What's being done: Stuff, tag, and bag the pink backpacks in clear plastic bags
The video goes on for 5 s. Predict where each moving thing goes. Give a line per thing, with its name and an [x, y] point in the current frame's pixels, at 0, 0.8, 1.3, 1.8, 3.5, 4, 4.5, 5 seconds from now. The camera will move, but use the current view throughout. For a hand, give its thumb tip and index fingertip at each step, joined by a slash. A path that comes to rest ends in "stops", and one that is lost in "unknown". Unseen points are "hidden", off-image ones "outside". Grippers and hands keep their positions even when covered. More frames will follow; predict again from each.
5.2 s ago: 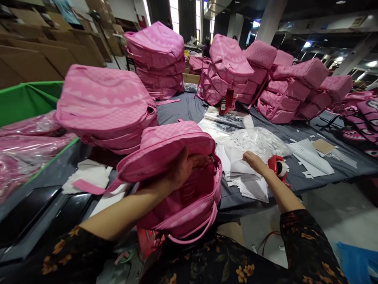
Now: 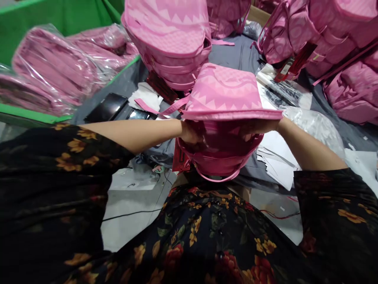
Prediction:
pink patterned backpack: hidden [225, 132] [226, 133] [225, 126] [231, 117] [228, 116] [233, 119] [234, 118]

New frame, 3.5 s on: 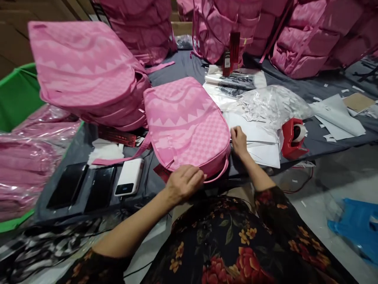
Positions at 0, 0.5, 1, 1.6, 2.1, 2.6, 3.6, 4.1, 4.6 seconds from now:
pink patterned backpack: [186, 130] [188, 128] [193, 129] [192, 128] [188, 131] [187, 131] [194, 130] [188, 135] [182, 132]
left hand: [204, 171]/[203, 173] [226, 167]/[224, 167] [221, 180]/[219, 173] [195, 178]/[190, 175] [182, 179]/[183, 180] [216, 179]/[214, 173] [177, 158]/[174, 150] [215, 196]/[224, 192] [196, 187]/[193, 178]
right hand: [230, 129]/[230, 134] [230, 162]/[226, 161] [209, 181]/[210, 188] [209, 189]/[204, 187] [232, 163]/[228, 161] [230, 167]/[224, 167] [221, 166]/[228, 168] [171, 186]/[167, 185] [219, 182]/[218, 166]

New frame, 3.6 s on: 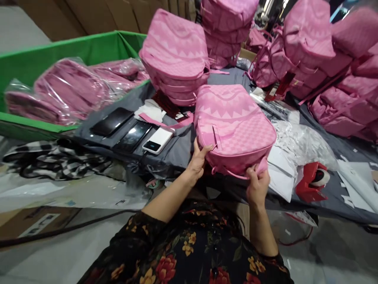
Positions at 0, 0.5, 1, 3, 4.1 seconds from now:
pink patterned backpack: [232, 130] [226, 132] [220, 128] [218, 122] [218, 122]
small white wrapping paper: hidden hidden hidden [270, 189] [240, 203]
left hand: [210, 145]/[206, 139] [228, 195]/[233, 196] [212, 178]/[218, 167] [224, 207]/[223, 200] [214, 170]/[212, 166]
right hand: [247, 169]/[251, 174] [192, 166]/[187, 164] [232, 185]/[236, 170] [278, 180]/[279, 185] [234, 186]/[231, 190]

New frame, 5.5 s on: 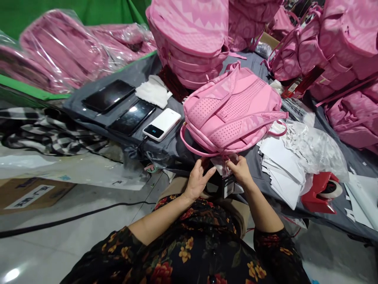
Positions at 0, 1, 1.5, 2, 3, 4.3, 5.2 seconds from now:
small white wrapping paper: [223, 165] [248, 183] [244, 160] [251, 164] [247, 164] [227, 182] [227, 174]
left hand: [216, 167]/[212, 158] [220, 157]/[218, 159] [222, 161]/[220, 159] [221, 160]/[218, 161] [226, 160]/[227, 157] [230, 167]/[221, 163] [233, 164]/[227, 163]
right hand: [225, 161]/[223, 158] [220, 157]/[218, 160] [223, 167]/[218, 164] [224, 157]/[223, 160] [226, 158]/[224, 164] [327, 199]/[328, 206] [228, 165]/[228, 168]

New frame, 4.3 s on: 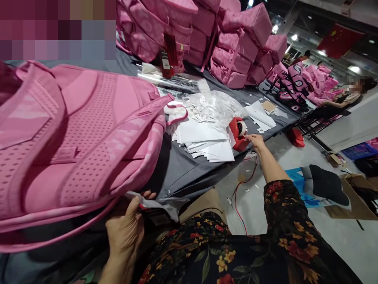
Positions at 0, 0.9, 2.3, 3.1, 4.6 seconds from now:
pink patterned backpack: [74, 146] [74, 146] [74, 146] [138, 176] [142, 172]
small white wrapping paper: [158, 204] [144, 204] [146, 199] hidden hidden
left hand: [143, 192]/[137, 195] [141, 188]/[141, 190] [129, 189]/[137, 183] [36, 83]/[24, 91] unknown
right hand: [243, 133]/[246, 137] [126, 200]/[139, 198] [126, 187]/[153, 194] [195, 208]/[198, 203] [0, 130]/outside

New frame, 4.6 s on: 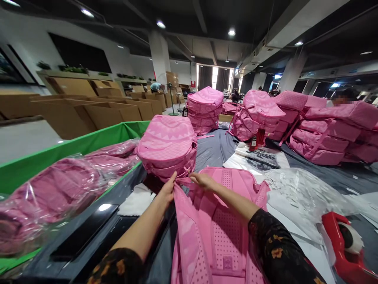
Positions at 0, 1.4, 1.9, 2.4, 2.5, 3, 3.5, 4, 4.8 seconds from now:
pink patterned backpack: [220, 233] [223, 242] [228, 237] [225, 235] [226, 236] [224, 243] [220, 232] [220, 231] [222, 240]
right hand: [189, 180]/[187, 179] [257, 178]/[259, 181] [254, 181]/[254, 177] [265, 178]/[266, 175] [269, 175]/[270, 174] [269, 150]/[268, 152] [231, 171]/[233, 164] [233, 176]/[232, 169] [231, 181]/[232, 181]

